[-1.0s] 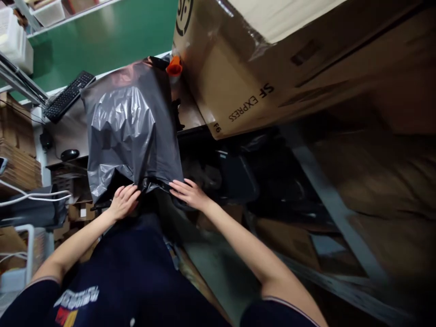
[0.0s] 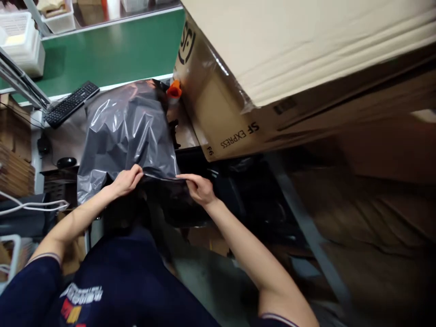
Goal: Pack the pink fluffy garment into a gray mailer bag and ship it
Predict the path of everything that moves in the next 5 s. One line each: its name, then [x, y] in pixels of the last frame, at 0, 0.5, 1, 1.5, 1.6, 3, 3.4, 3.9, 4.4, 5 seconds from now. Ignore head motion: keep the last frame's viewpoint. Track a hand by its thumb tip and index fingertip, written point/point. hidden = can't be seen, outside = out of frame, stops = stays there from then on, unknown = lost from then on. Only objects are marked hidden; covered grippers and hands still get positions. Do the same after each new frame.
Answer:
gray plastic mailer bag: [126, 138] [127, 123] [132, 125] [129, 126] [132, 125] [111, 117] [128, 125] [126, 123] [128, 127] [126, 123]
left hand: [143, 176]/[142, 176] [140, 153]/[141, 154] unknown
right hand: [184, 178]/[178, 178] [180, 134]/[179, 140] [161, 117]/[165, 121] [135, 141]/[137, 132] [134, 143]/[137, 133] [114, 133]/[115, 138] [120, 117]/[124, 120] [125, 119]/[130, 114] [150, 128]/[149, 119] [146, 122]/[146, 123]

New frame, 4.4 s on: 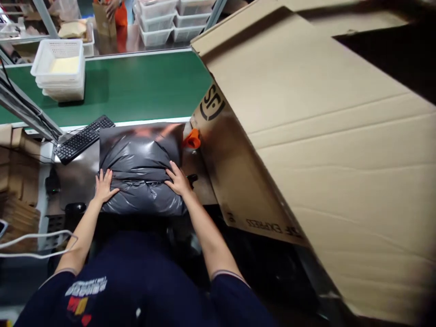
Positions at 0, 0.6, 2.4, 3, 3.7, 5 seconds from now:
gray plastic mailer bag: [141, 173] [140, 172] [131, 172] stops
orange tape dispenser: [193, 140] [193, 140] hidden [135, 206] [114, 208] [116, 187]
left hand: [119, 187]/[112, 171] [135, 173]/[133, 172] [146, 221]/[144, 225] [58, 182]/[64, 190] [83, 194]/[92, 200] [97, 176]/[97, 174]

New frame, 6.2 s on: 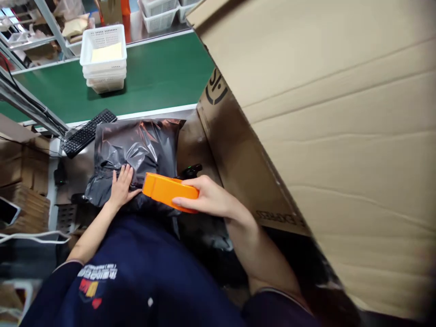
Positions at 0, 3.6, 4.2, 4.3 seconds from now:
gray plastic mailer bag: [135, 162] [128, 159] [122, 159] [122, 159]
orange tape dispenser: [169, 192] [190, 161] [146, 211] [140, 212]
left hand: [138, 191]/[131, 170] [165, 195]/[166, 193] [127, 196]/[125, 202] [122, 193]/[120, 202]
right hand: [173, 200]/[184, 203] [189, 166]/[185, 169] [146, 225]/[153, 222] [138, 222]/[147, 223]

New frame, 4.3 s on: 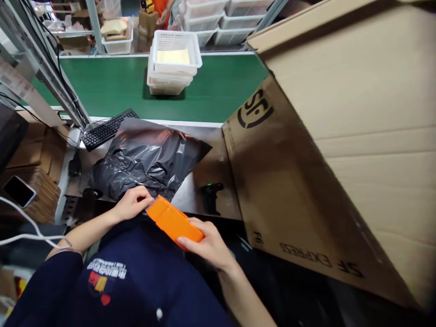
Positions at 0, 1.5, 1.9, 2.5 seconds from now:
orange tape dispenser: [174, 223] [179, 209] [189, 205] [209, 197]
left hand: [153, 198]/[148, 207] [142, 193]/[151, 182] [153, 202]/[164, 192] [171, 207]/[181, 192]
right hand: [174, 234]/[178, 235] [175, 211]/[184, 212] unknown

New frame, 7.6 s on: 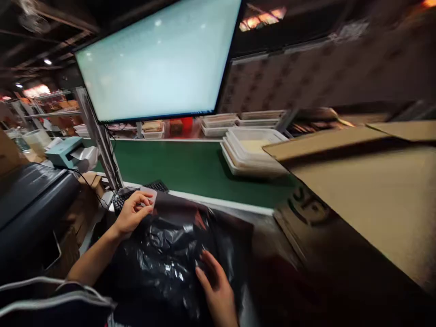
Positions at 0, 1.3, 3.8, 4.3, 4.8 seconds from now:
gray plastic mailer bag: [178, 259] [180, 272] hidden hidden hidden
white shipping label: [147, 199] [178, 215] hidden hidden hidden
left hand: [149, 204]/[145, 207] [163, 209]/[162, 206] unknown
right hand: [191, 265]/[192, 252] [196, 217]/[200, 208] unknown

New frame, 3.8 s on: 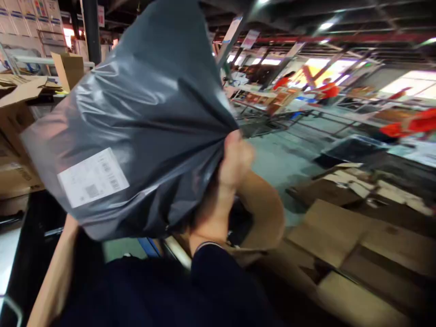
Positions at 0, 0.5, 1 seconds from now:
gray plastic mailer bag: hidden [323, 134] [212, 200]

